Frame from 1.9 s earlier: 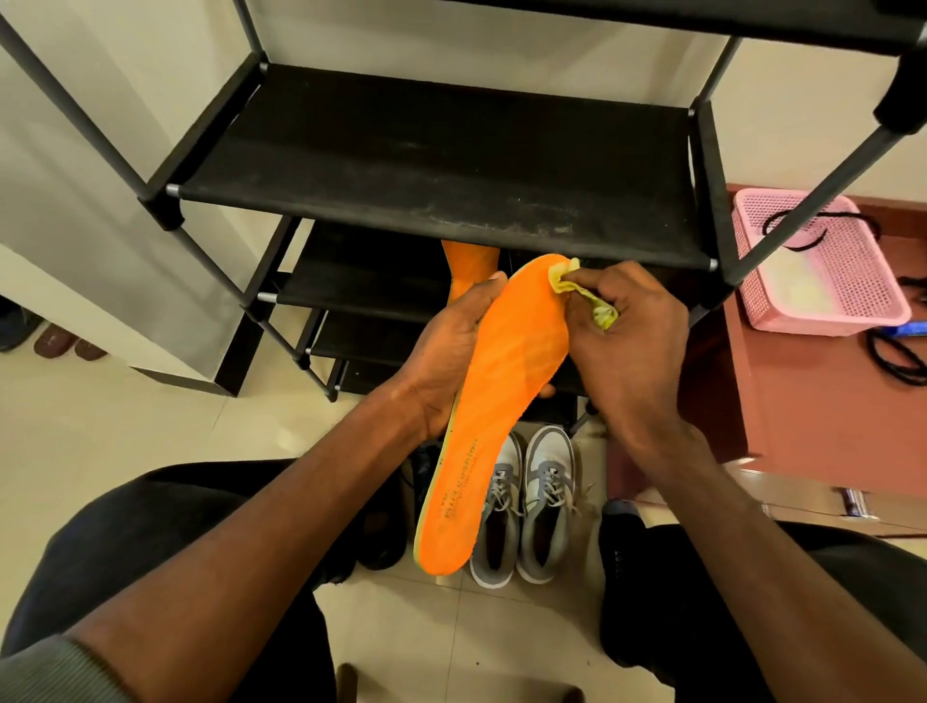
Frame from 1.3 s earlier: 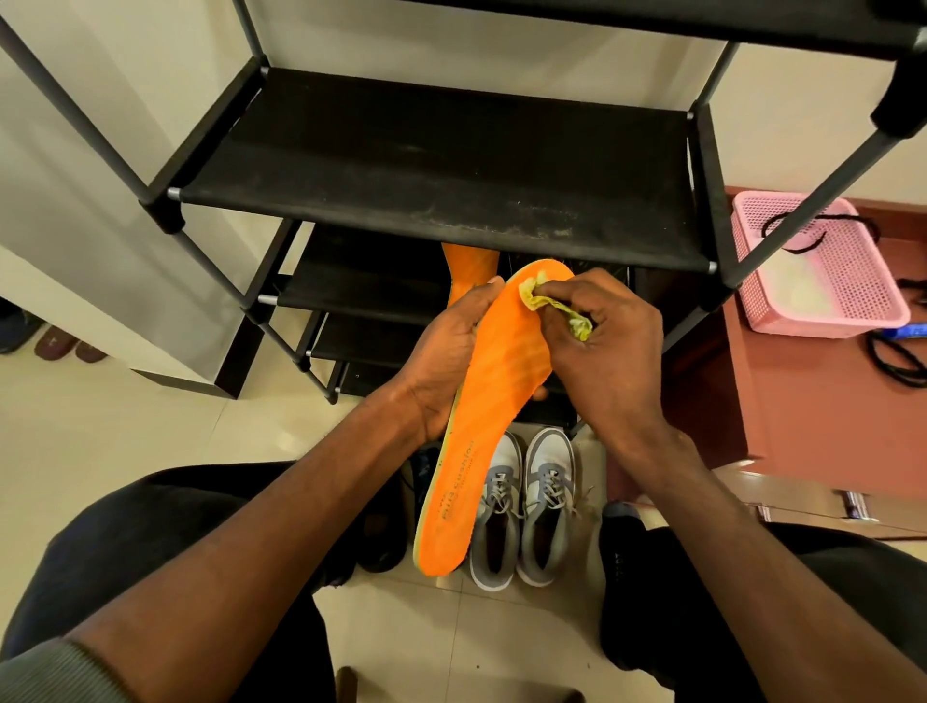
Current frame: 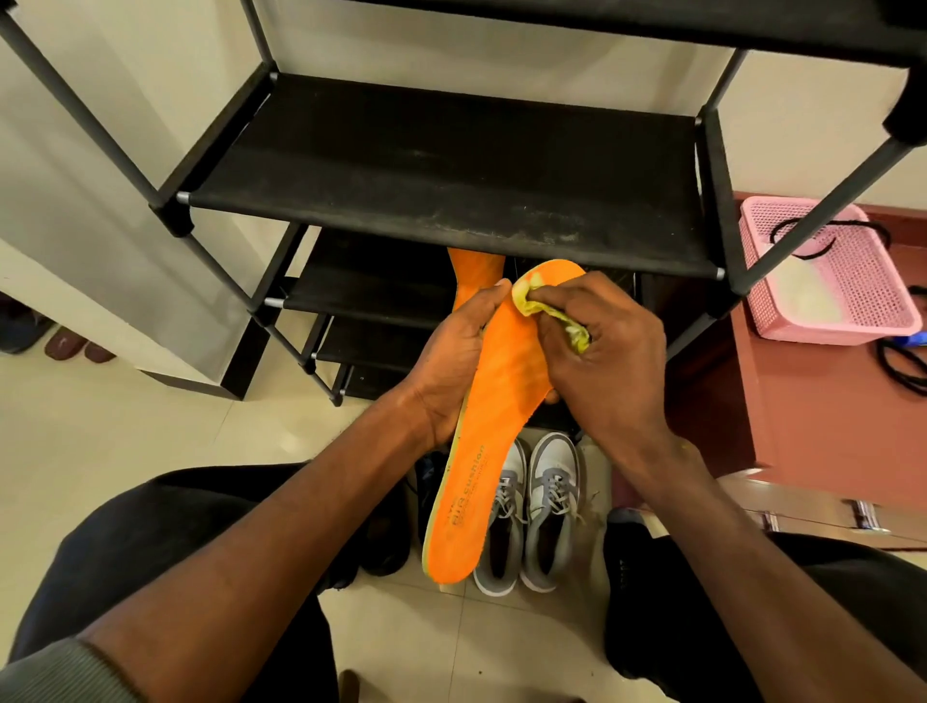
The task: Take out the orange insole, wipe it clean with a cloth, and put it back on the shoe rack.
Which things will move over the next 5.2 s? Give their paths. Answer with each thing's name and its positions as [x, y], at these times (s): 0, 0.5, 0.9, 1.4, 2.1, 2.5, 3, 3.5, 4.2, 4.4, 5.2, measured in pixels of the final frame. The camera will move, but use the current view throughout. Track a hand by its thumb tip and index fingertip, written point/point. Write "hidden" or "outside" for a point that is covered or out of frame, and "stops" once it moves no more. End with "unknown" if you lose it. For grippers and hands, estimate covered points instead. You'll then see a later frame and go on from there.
orange insole: [497, 413] [499, 418] [499, 416] [496, 414] [494, 412] [499, 421] [497, 408] [488, 404] [493, 401] [498, 396] [497, 383]
small yellow cloth: [546, 307] [579, 294] [595, 289] [582, 291] [521, 326] [528, 319] [551, 310] [571, 306] [546, 319] [567, 307] [534, 328]
left hand: [511, 291]/[547, 314] [518, 288]/[541, 310] [519, 294]/[539, 310] [516, 289]/[540, 308] [505, 292]/[535, 317] [510, 302]/[545, 329] [509, 281]/[547, 304] [495, 271]/[534, 297] [490, 275]/[531, 294] [498, 280]/[530, 294] [500, 280]/[539, 302]
right hand: [544, 311]/[538, 286] [576, 296]/[572, 271] [593, 289]/[587, 265] [578, 294]/[574, 266] [519, 325]/[507, 302] [528, 320]/[516, 297] [548, 315]/[539, 292] [567, 309]/[557, 286] [546, 322]/[533, 303] [566, 310]/[556, 290] [535, 326]/[523, 309]

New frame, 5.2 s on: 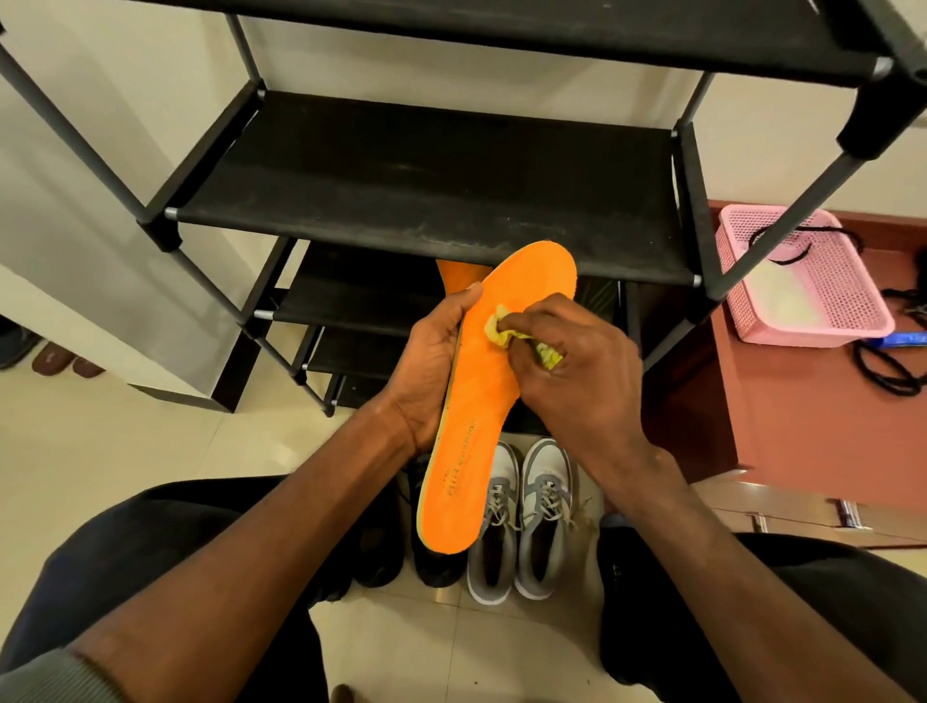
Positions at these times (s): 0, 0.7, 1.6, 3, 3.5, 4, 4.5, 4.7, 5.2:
small yellow cloth: [517, 336] [514, 331] [524, 323] [483, 353] [542, 312] [546, 316] [514, 333] [518, 331] [506, 335]
right hand: [518, 334]/[506, 319] [516, 330]/[505, 316] [522, 321]/[513, 303] [488, 344]/[472, 331] [541, 313]/[533, 293] [546, 318]/[537, 296] [517, 330]/[505, 317] [522, 327]/[510, 313] [507, 331]/[495, 312]

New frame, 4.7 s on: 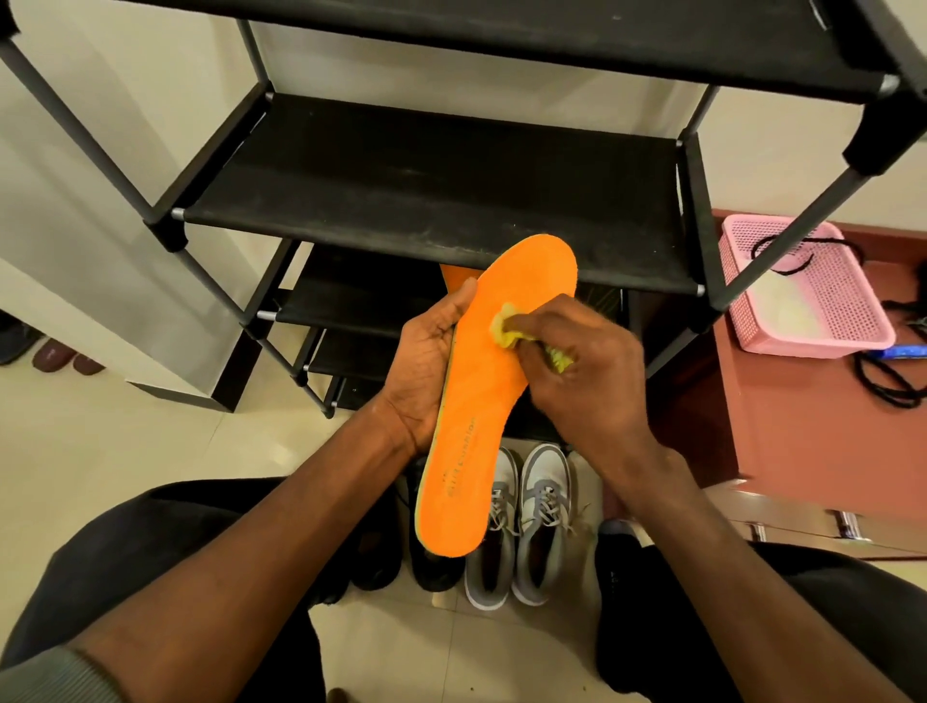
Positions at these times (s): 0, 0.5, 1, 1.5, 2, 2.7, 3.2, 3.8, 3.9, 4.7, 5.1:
orange insole: [484, 388] [486, 391] [483, 395] [492, 388] [483, 378] [484, 374] [485, 383] [499, 380] [486, 375] [484, 383] [482, 368]
small yellow cloth: [523, 336] [510, 340] [495, 354] [583, 302] [543, 331] [505, 355] [500, 362] [558, 324] [518, 351] [565, 312] [542, 327]
left hand: [475, 288]/[526, 303] [490, 291]/[536, 313] [481, 281]/[545, 314] [489, 281]/[537, 296] [464, 274]/[511, 293] [470, 275]/[524, 297] [475, 282]/[529, 306] [477, 278]/[527, 297] [475, 278]/[528, 302] [472, 278]/[514, 295] [457, 269]/[503, 283]
right hand: [526, 332]/[515, 318] [512, 336]/[500, 317] [498, 347]/[482, 331] [581, 299]/[576, 277] [537, 332]/[529, 311] [506, 349]/[492, 336] [502, 359]/[487, 345] [554, 325]/[546, 310] [519, 348]/[506, 336] [566, 314]/[554, 292] [543, 329]/[533, 308]

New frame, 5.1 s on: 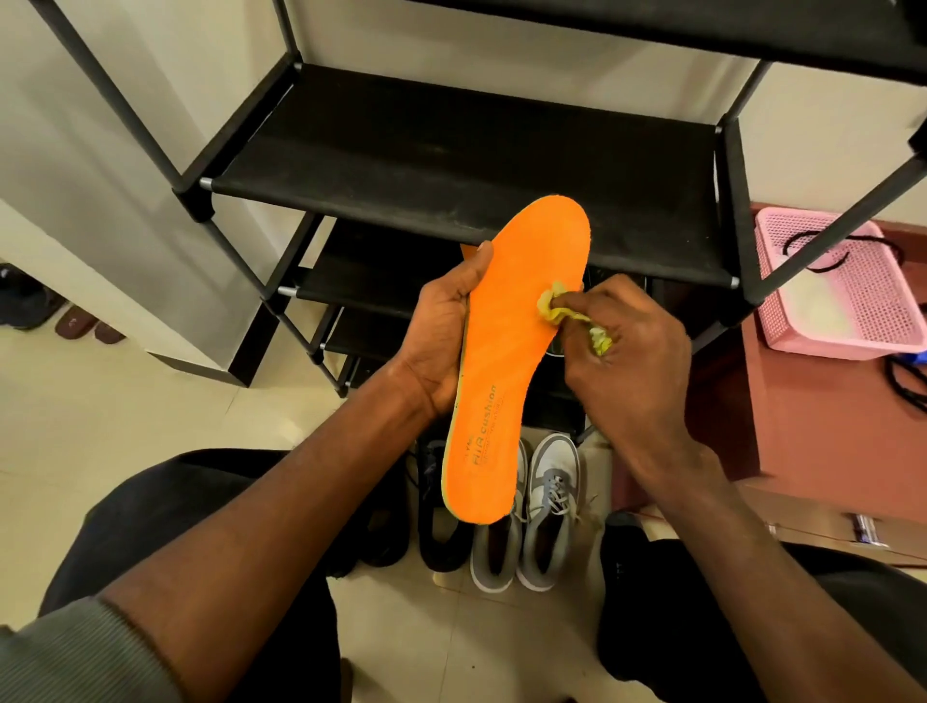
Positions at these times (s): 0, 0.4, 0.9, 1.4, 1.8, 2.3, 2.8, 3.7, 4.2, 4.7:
orange insole: [505, 352] [503, 348] [515, 362] [505, 361] [514, 365] [516, 367] [501, 353] [526, 379] [524, 368] [524, 363]
small yellow cloth: [569, 313] [542, 331] [544, 328] [529, 334] [538, 328] [613, 292] [560, 325] [585, 308] [555, 317] [565, 307]
left hand: [486, 251]/[531, 267] [483, 248]/[525, 264] [509, 265]/[552, 286] [509, 264]/[552, 288] [523, 269]/[569, 301] [520, 269]/[554, 287] [493, 258]/[528, 273] [528, 281]/[554, 296] [527, 270]/[567, 291] [522, 265]/[563, 284]
right hand: [570, 315]/[561, 294] [546, 330]/[533, 311] [548, 326]/[537, 307] [529, 332]/[520, 319] [540, 325]/[528, 308] [614, 293]/[606, 271] [562, 322]/[551, 307] [583, 308]/[574, 287] [555, 315]/[548, 295] [565, 308]/[559, 286]

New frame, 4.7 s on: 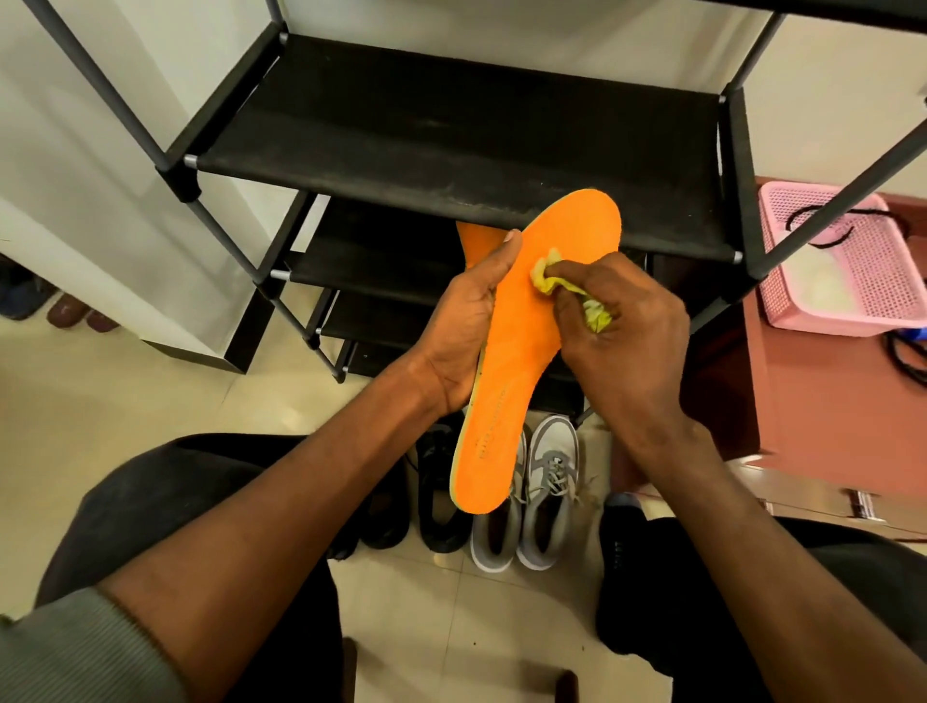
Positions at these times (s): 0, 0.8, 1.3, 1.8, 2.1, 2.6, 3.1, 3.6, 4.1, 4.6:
orange insole: [523, 342] [525, 362] [523, 355] [517, 321] [534, 303] [539, 290] [534, 284] [533, 286] [533, 289] [539, 282]
small yellow cloth: [565, 284] [578, 276] [631, 257] [573, 284] [559, 292] [549, 295] [540, 300] [540, 299] [570, 286] [540, 298]
left hand: [520, 241]/[563, 261] [537, 253]/[574, 276] [539, 255]/[569, 272] [523, 245]/[553, 259] [515, 244]/[560, 266] [511, 249]/[563, 272] [516, 236]/[560, 258] [510, 233]/[557, 256] stops
right hand: [565, 285]/[558, 262] [577, 278]/[569, 257] [630, 258]/[625, 231] [573, 284]/[568, 258] [555, 291]/[549, 271] [547, 294]/[543, 273] [533, 301]/[527, 281] [535, 300]/[531, 280] [562, 285]/[560, 265] [540, 298]/[534, 277]

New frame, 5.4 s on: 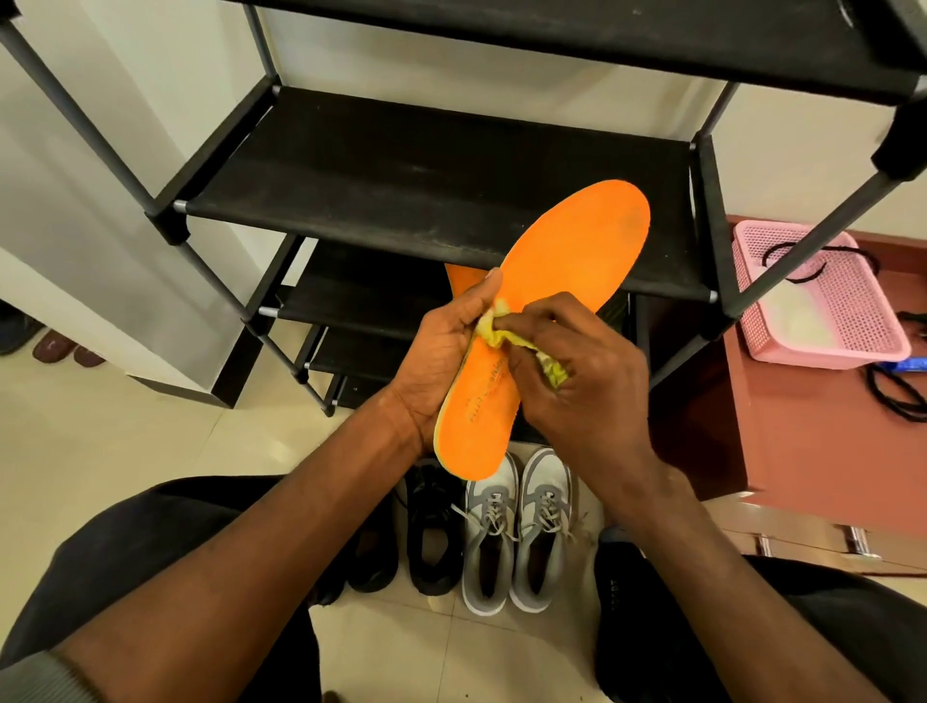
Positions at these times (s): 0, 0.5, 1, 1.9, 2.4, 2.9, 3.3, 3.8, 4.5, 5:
orange insole: [527, 317] [527, 322] [527, 315] [528, 321] [530, 315] [527, 312] [532, 320] [533, 292] [530, 291] [564, 287]
small yellow cloth: [514, 339] [549, 322] [585, 308] [560, 317] [535, 327] [551, 321] [575, 311] [543, 324] [511, 358] [540, 326]
left hand: [499, 284]/[549, 306] [498, 290]/[540, 311] [491, 278]/[536, 291] [503, 288]/[547, 305] [501, 284]/[547, 296] [501, 280]/[541, 294] [506, 283]/[541, 300] [502, 279]/[550, 296] [493, 272]/[547, 296] [512, 291]/[553, 302]
right hand: [516, 339]/[507, 315] [547, 324]/[540, 304] [584, 314]/[581, 287] [558, 322]/[554, 297] [531, 332]/[527, 305] [546, 323]/[544, 302] [571, 311]/[567, 285] [539, 327]/[533, 306] [512, 356]/[498, 340] [535, 331]/[527, 305]

